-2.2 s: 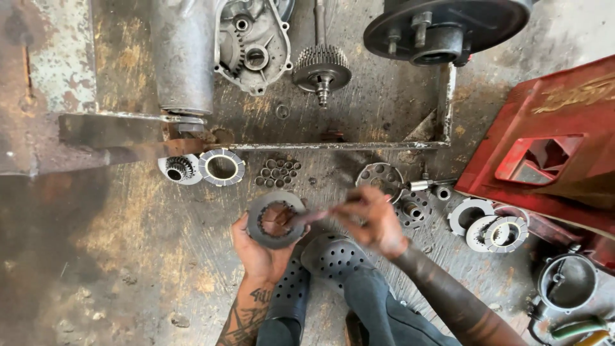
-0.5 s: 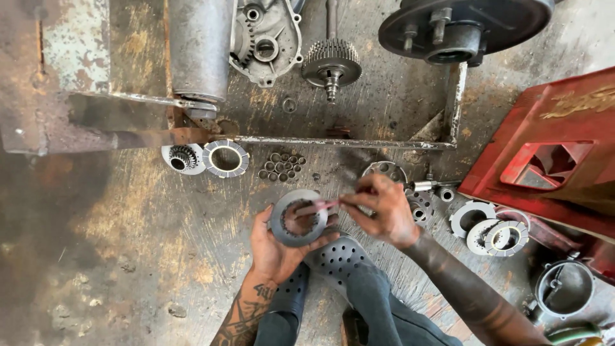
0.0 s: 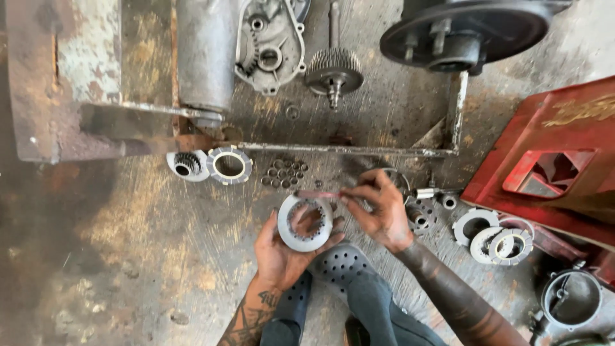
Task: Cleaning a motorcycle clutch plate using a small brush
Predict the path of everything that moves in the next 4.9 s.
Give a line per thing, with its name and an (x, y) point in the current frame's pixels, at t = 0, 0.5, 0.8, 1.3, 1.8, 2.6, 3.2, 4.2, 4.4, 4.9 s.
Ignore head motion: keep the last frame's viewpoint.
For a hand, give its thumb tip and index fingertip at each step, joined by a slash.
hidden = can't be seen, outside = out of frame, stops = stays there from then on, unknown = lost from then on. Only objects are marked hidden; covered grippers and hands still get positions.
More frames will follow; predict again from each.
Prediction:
smooth steel clutch plate with inner teeth: (306, 221) (303, 219) (293, 215) (273, 215) (267, 216) (279, 217) (289, 221) (288, 215) (284, 214) (271, 218)
small red-handled brush: (327, 194) (321, 199) (304, 231) (303, 232) (316, 219) (326, 202) (318, 209) (308, 210) (303, 217) (313, 230)
left hand: (276, 210)/(315, 199) (271, 211)/(305, 195) (267, 214)/(293, 190) (247, 217)/(271, 184) (230, 216)/(263, 196) (241, 214)/(276, 194) (254, 210)/(290, 194) (259, 216)/(284, 195) (252, 219)/(275, 198) (233, 216)/(269, 195)
right hand: (345, 202)/(345, 193) (336, 208)/(338, 201) (321, 235)/(321, 228) (319, 237)/(319, 231) (327, 224)/(325, 218) (336, 207)/(337, 202) (334, 209)/(334, 204) (320, 213)/(320, 208) (316, 220)/(316, 215) (325, 232)/(326, 229)

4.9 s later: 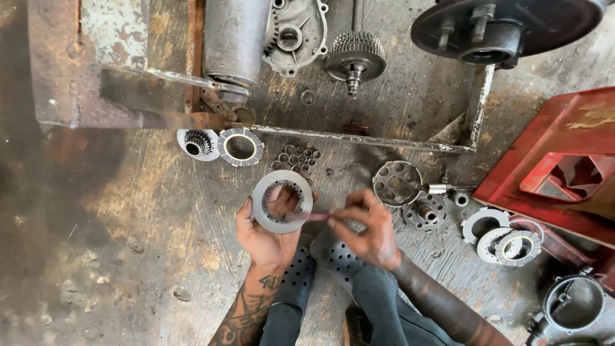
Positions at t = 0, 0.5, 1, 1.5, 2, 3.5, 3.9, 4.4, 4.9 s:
smooth steel clutch plate with inner teeth: (282, 202) (280, 206) (291, 212) (294, 214) (300, 213) (311, 217) (314, 218) (317, 222) (321, 224)
small red-handled brush: (320, 217) (332, 208) (349, 208) (352, 202) (354, 195) (355, 208) (345, 222) (345, 209) (332, 204)
left hand: (243, 197)/(281, 178) (238, 206)/(277, 189) (257, 203)/(286, 203) (262, 202)/(297, 182) (266, 201)/(298, 184) (278, 197)/(314, 192) (279, 197)/(323, 188) (287, 197)/(333, 192) (296, 199)/(340, 197)
right hand: (331, 221)/(333, 218) (343, 214)/(344, 211) (359, 213)/(361, 209) (366, 206)/(365, 200) (370, 197)/(372, 193) (372, 209)/(370, 207) (364, 219)/(364, 213) (361, 209)/(361, 202) (348, 204)/(349, 197)

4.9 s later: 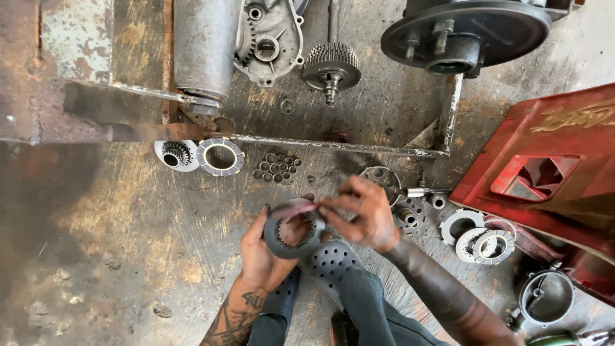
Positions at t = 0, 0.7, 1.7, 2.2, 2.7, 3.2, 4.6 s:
smooth steel clutch plate with inner teeth: (294, 229) (292, 225) (268, 212) (256, 214) (258, 217) (258, 217) (292, 221)
small red-handled brush: (307, 209) (292, 226) (294, 220) (300, 214) (308, 208) (311, 210) (303, 216)
left hand: (268, 205)/(311, 202) (261, 205)/(290, 221) (216, 206)/(260, 190) (212, 208)/(242, 201) (214, 210)/(246, 194) (216, 211)/(250, 195) (255, 199)/(294, 189)
right hand: (323, 208)/(324, 202) (312, 222)/(312, 216) (313, 224)/(311, 219) (315, 220)/(315, 214) (325, 215)/(325, 211) (331, 214)/(329, 211) (326, 212)/(326, 212)

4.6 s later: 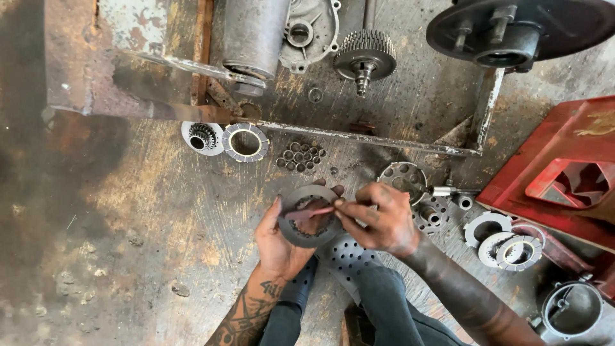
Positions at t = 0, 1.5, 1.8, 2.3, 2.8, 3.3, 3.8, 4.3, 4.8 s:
smooth steel clutch plate with inner teeth: (310, 215) (292, 214) (286, 216) (242, 199) (246, 154) (244, 141) (243, 142) (241, 151) (241, 151)
small red-handled brush: (320, 211) (336, 209) (348, 206) (353, 209) (351, 209) (349, 218) (349, 222) (351, 221) (366, 239)
left hand: (275, 192)/(314, 183) (254, 200)/(287, 182) (252, 202)/(281, 192) (252, 198)/(225, 167) (269, 167)/(238, 142) (269, 154)/(244, 127) (267, 152)/(244, 122) (269, 184)/(238, 163) (303, 229)/(305, 224)
right hand: (343, 210)/(344, 209) (351, 219)/(349, 216) (359, 216)/(360, 211) (361, 220)/(358, 215) (358, 219)/(358, 214) (355, 225)/(356, 221) (354, 228)/(353, 222) (354, 228)/(353, 222) (380, 252)/(378, 247)

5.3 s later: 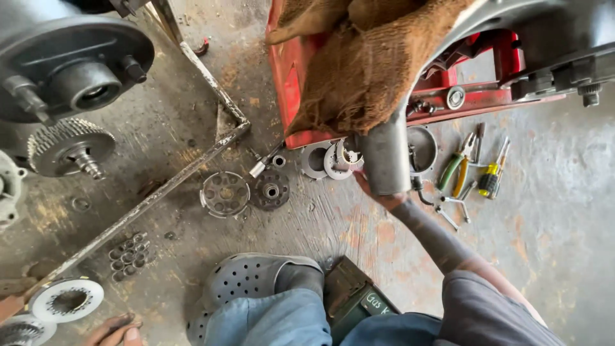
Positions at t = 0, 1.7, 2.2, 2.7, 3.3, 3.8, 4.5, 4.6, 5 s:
small red-handled brush: hidden hidden hidden outside outside outside outside outside (200, 335)
segmented clutch friction plate: (352, 152) hidden outside outside outside outside outside outside outside

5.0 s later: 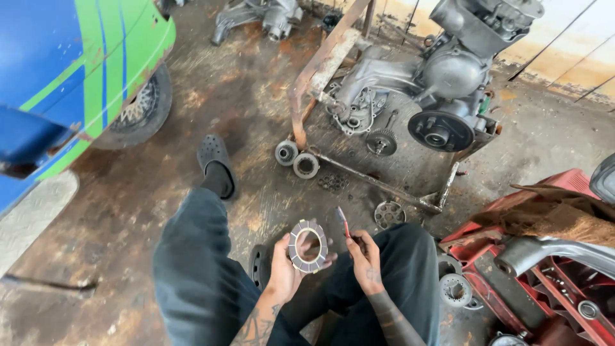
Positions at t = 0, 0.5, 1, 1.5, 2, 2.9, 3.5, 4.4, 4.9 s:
small red-handled brush: (346, 229) (334, 221) (338, 225) (343, 227) (340, 231) (336, 230) (342, 231) (343, 239) (344, 237)
segmented clutch friction plate: (308, 246) (319, 224) (319, 221) (322, 221) (313, 214) (324, 219) (324, 219) (308, 214) (304, 214)
left hand: (286, 235)/(319, 230) (301, 223)/(326, 214) (301, 221)/(323, 208) (306, 223)/(327, 198) (294, 215)/(317, 188) (308, 217)/(331, 196) (308, 214)/(329, 195) (285, 214)/(307, 188) (278, 212)/(303, 190)

